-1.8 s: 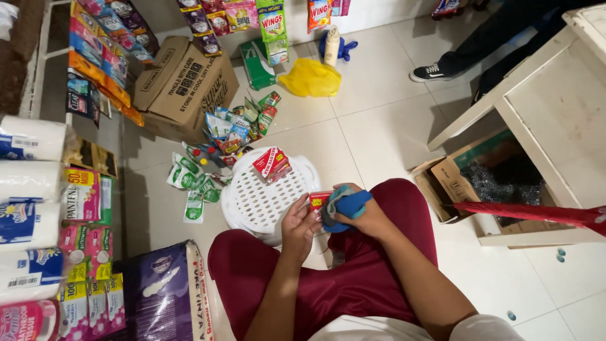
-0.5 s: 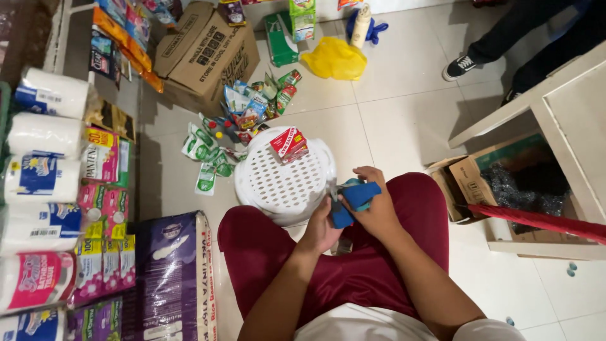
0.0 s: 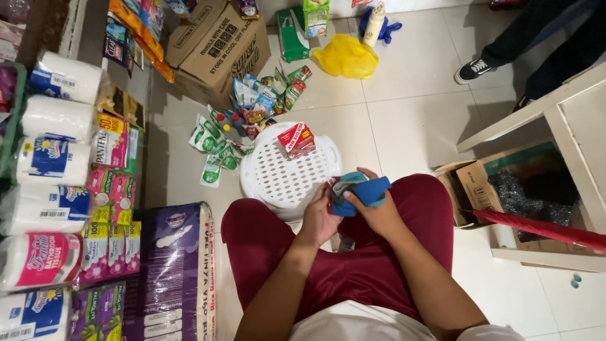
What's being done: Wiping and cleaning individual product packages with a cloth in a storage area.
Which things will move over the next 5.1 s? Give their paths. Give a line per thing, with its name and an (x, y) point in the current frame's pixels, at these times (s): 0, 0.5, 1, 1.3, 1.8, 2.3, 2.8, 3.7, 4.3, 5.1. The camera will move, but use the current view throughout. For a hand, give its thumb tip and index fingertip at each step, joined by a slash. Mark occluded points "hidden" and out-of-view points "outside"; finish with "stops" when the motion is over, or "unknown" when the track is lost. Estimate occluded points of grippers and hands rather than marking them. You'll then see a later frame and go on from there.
red seasoning packet: (332, 185) (314, 173) (309, 180) (313, 188) (317, 178) (321, 167) (323, 169) (322, 177) (321, 182) (338, 170)
blue and grey cloth: (358, 192) (324, 194) (328, 194) (327, 192) (326, 187) (324, 179) (330, 179) (327, 191) (333, 180) (347, 177)
left hand: (333, 187)/(333, 180) (308, 188)/(299, 174) (315, 189)/(304, 174) (318, 191)/(307, 173) (324, 195)/(309, 173) (321, 196)/(308, 174) (321, 195)/(312, 175) (324, 201)/(318, 182) (328, 200)/(316, 176) (363, 261)/(405, 208)
right hand: (344, 194)/(355, 169) (334, 201)/(319, 181) (329, 213)/(316, 184) (335, 205)/(320, 180) (339, 220)/(317, 184) (332, 203)/(319, 186) (344, 202)/(322, 187) (331, 213)/(323, 176) (332, 209)/(332, 164) (330, 193)/(348, 153)

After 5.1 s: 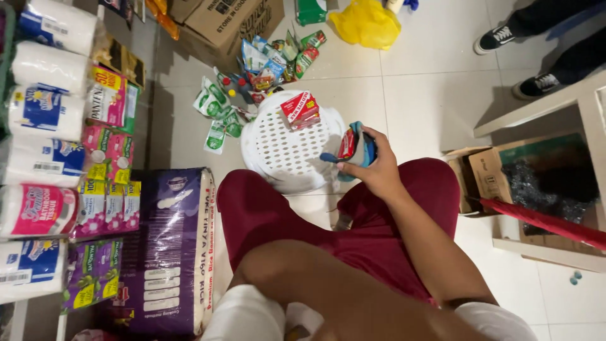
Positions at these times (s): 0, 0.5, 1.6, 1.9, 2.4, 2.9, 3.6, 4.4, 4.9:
red seasoning packet: (347, 145) (346, 146) hidden hidden (338, 146) (337, 145) (335, 143) hidden hidden
blue and grey cloth: (356, 153) (355, 154) (361, 158) (329, 173) (332, 173) (336, 161) (337, 167) (336, 154) (344, 160)
left hand: (367, 249)/(419, 193) (325, 208)/(367, 167) (353, 171)/(372, 123) (320, 166)/(332, 156) (321, 168)/(335, 161) (325, 166)/(337, 159) (320, 161)/(331, 159) (323, 155)/(327, 142) (335, 173)/(338, 151)
right hand: (336, 169)/(360, 127) (336, 170)/(360, 129) (335, 169)/(356, 135) (338, 191)/(325, 161) (332, 194)/(328, 167) (333, 189)/(335, 146) (339, 179)/(334, 161) (339, 183)/(335, 154) (364, 166)/(360, 148)

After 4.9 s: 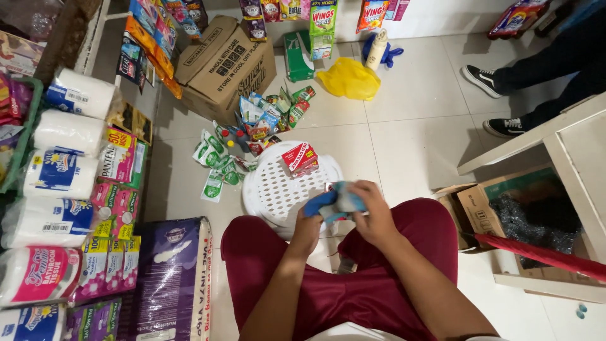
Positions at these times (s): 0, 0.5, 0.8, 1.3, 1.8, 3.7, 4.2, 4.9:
red seasoning packet: hidden hidden hidden (330, 214) (323, 214) (321, 221) (322, 222) (319, 207)
blue and grey cloth: (334, 202) (323, 192) (326, 193) (330, 194) (334, 193) (322, 201) stops
left hand: (328, 214)/(328, 193) (318, 209)/(317, 195) (317, 207)/(315, 192) (321, 204)/(320, 187) (320, 204)/(317, 188) (310, 196)/(324, 196) (311, 198)/(325, 199) (315, 204)/(321, 194)
right hand: (354, 206)/(348, 189) (330, 209)/(333, 181) (327, 213)/(331, 186) (337, 204)/(354, 215) (341, 203)/(351, 202) unknown

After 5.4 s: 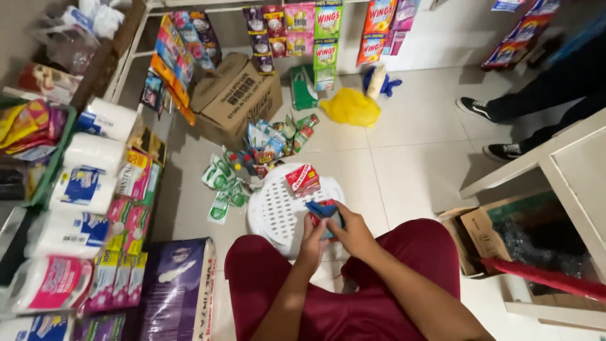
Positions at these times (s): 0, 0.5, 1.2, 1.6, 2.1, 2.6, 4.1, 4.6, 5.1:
red seasoning packet: (322, 210) (318, 206) (309, 203) (311, 201) (313, 198) hidden hidden hidden hidden
left hand: (327, 216)/(318, 206) (329, 218)/(315, 207) (323, 221)/(313, 202) (319, 225)/(318, 208) (310, 215)/(315, 207) (312, 214)/(319, 210) (319, 227)/(306, 212) (299, 207)/(318, 206) (295, 210)/(316, 206)
right hand: (327, 221)/(332, 200) (332, 216)/(329, 196) (319, 225)/(318, 198) (317, 233)/(313, 201) (322, 227)/(317, 213) (321, 237)/(319, 211) (323, 228)/(317, 222) (323, 237)/(314, 212) (329, 236)/(312, 210)

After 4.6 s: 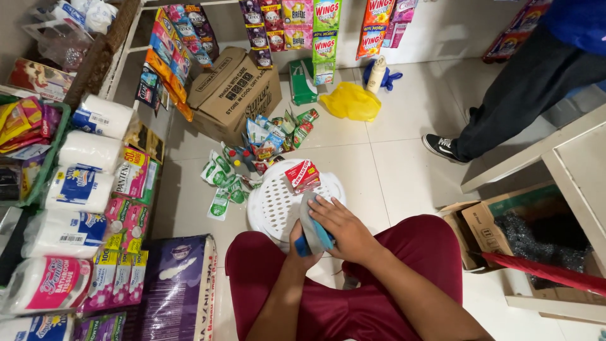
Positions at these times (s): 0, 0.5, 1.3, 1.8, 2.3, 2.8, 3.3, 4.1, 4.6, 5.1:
red seasoning packet: hidden hidden hidden hidden hidden hidden hidden hidden (304, 212) (316, 201)
blue and grey cloth: (313, 225) (313, 225) (318, 221) (314, 215) (316, 212) (316, 211) (316, 213) (318, 213) (320, 209) (315, 226)
right hand: (318, 238)/(309, 213) (325, 237)/(307, 211) (317, 249)/(304, 219) (320, 237)/(309, 218) (321, 236)/(307, 220) (324, 240)/(312, 207) (324, 241)/(317, 205) (328, 240)/(311, 212) (330, 226)/(324, 213) (326, 226)/(314, 217)

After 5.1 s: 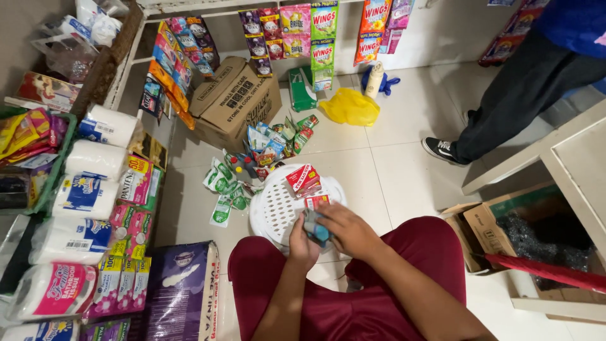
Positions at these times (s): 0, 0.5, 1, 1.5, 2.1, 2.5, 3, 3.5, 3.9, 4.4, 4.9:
red seasoning packet: (317, 204) (323, 204) (323, 203) (322, 210) (328, 220) (329, 217) (327, 209) (319, 207) (322, 218) (324, 220) (310, 215)
blue and grey cloth: (316, 227) (317, 224) (322, 222) (325, 232) (337, 216) (333, 221) (327, 233) (326, 233) (333, 220) (331, 213) (333, 225)
left hand: (298, 213)/(312, 208) (302, 213)/(316, 208) (303, 209)/(321, 207) (300, 213)/(318, 209) (312, 215)/(331, 211) (313, 215)/(329, 210) (308, 214)/(322, 210) (305, 213)/(314, 210) (305, 212)/(323, 208) (313, 214)/(323, 210) (301, 211)/(306, 213)
right hand: (328, 227)/(315, 218) (330, 232)/(312, 221) (335, 231)/(317, 222) (325, 238)/(319, 229) (336, 220)/(333, 209) (334, 224)/(328, 215) (327, 236)/(321, 227) (324, 239)/(317, 225) (331, 225)/(324, 209) (332, 219)/(326, 201) (324, 225)/(328, 219)

